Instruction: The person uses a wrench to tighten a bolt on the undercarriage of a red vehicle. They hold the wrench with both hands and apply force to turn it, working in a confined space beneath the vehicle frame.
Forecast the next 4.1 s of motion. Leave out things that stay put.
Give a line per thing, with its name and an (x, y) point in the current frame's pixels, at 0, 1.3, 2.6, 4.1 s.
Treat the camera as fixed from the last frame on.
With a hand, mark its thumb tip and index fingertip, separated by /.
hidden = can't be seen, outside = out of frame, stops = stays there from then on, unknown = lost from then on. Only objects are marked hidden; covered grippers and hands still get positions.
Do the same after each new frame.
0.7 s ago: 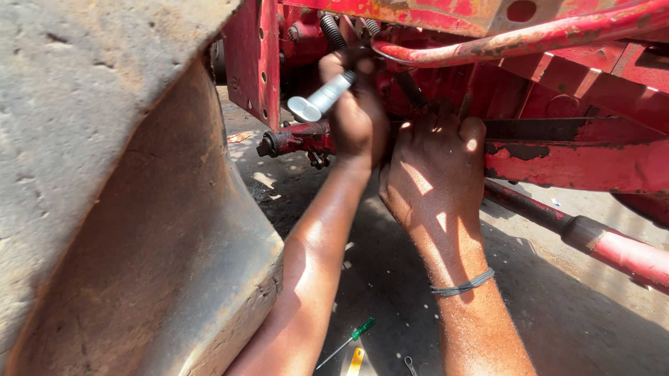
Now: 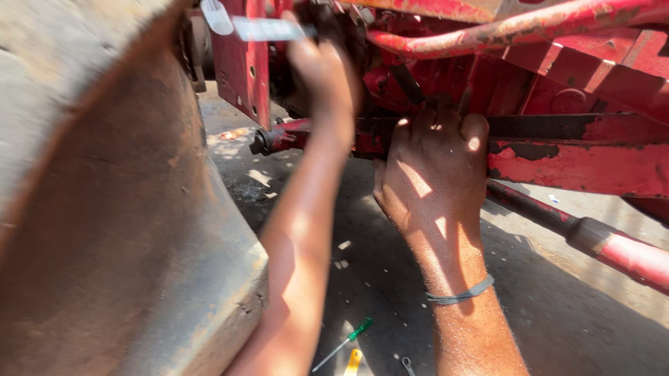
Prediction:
silver socket wrench: (267, 29) (268, 7) (288, 5) (280, 46)
left hand: (321, 30)/(316, 7) outside outside (340, 19)/(332, 18)

